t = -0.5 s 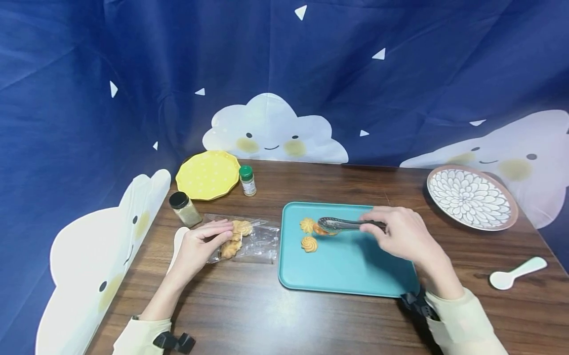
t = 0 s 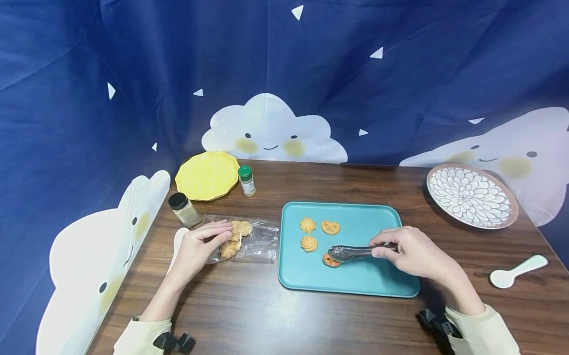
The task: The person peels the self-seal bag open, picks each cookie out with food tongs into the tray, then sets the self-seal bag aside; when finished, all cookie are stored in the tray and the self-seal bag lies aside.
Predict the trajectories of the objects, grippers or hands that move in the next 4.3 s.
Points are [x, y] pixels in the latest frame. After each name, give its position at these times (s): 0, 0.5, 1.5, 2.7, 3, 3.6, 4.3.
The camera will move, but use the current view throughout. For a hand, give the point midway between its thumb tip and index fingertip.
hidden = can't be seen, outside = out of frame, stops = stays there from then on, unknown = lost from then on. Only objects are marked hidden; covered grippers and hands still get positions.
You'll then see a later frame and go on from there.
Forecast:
metal food tongs: [356, 252] [358, 255] [344, 237] [265, 230] [269, 233] [266, 234] [265, 232]
right hand: [375, 250] [377, 252] [360, 238] [281, 237] stops

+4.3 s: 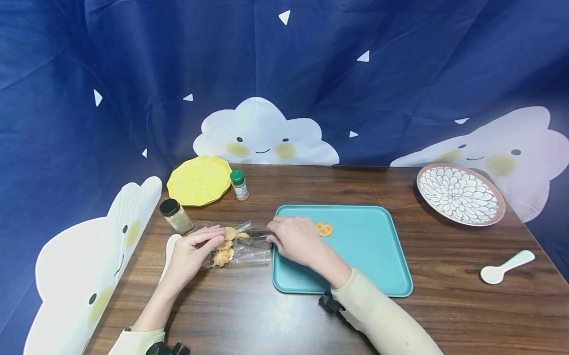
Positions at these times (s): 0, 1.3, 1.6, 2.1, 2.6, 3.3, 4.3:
metal food tongs: [258, 236] [373, 242] [374, 245] [374, 250] [383, 252] [364, 237] [249, 242]
golden swirl cookie: [242, 236] [354, 239] [356, 245] [356, 252] stops
right hand: [276, 239] [396, 245] [396, 248] [394, 252] [404, 253] [381, 238] [262, 242]

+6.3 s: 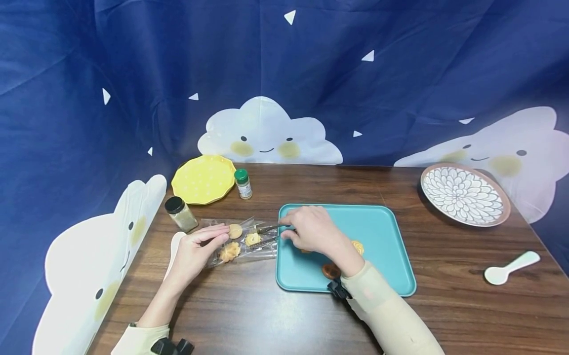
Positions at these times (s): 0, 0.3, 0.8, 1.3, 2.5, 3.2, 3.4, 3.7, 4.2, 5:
metal food tongs: [272, 233] [270, 233] [305, 222] [363, 223] [378, 247] [381, 257] [382, 257] [383, 252] [306, 238] [257, 233]
pale ridged ring cookie: [252, 239] [253, 240] [282, 225] [337, 223] [355, 253] [355, 266] stops
right hand: [285, 228] [286, 228] [323, 220] [383, 221] [401, 241] [400, 251] [402, 252] [402, 246] [325, 232] [271, 230]

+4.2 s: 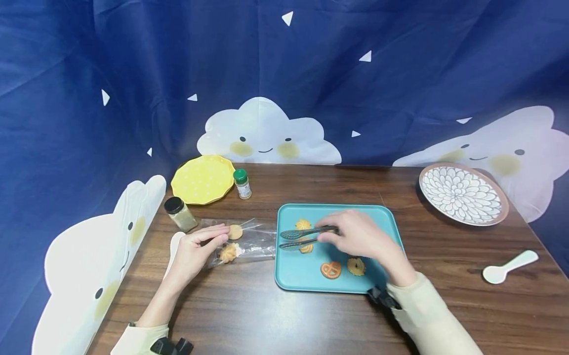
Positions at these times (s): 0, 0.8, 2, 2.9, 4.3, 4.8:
metal food tongs: [305, 238] [256, 233] [255, 230] [261, 231] [317, 222] [354, 244]
smooth round cookie: [235, 232] [235, 232] [234, 229] [241, 233] [294, 225] [327, 246]
right hand: [323, 232] [270, 230] [274, 231] [276, 231] [339, 220] [376, 241]

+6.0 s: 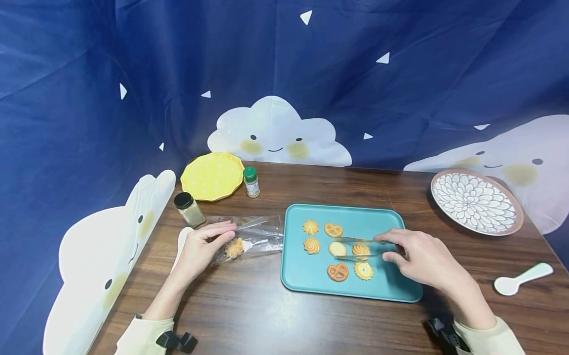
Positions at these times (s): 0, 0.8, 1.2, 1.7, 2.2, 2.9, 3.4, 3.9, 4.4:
metal food tongs: [364, 249] [284, 233] [263, 240] [265, 237] [283, 230] [280, 230] [322, 221] [384, 223] [381, 227]
golden star-shaped cookie: [234, 248] [234, 248] [234, 248] [242, 245] [264, 233] [264, 234] [301, 224] [359, 222] [357, 226]
right hand: [384, 247] [303, 229] [275, 239] [284, 232] [300, 225] [303, 227] [345, 217] [408, 221] [402, 224]

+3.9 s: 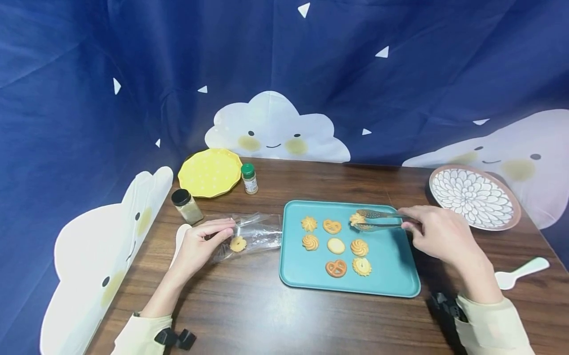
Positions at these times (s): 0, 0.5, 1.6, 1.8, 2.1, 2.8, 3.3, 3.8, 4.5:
metal food tongs: [382, 219] [380, 223] [353, 220] [315, 224] [282, 230] [258, 237] [279, 235] [279, 231] [273, 238]
pale ridged ring cookie: [237, 244] [237, 244] [237, 244] [237, 244] [237, 244] [237, 244] [257, 235] stops
right hand: [406, 218] [401, 221] [373, 217] [334, 220] [303, 225] [280, 239] [298, 231] [302, 233] [289, 240]

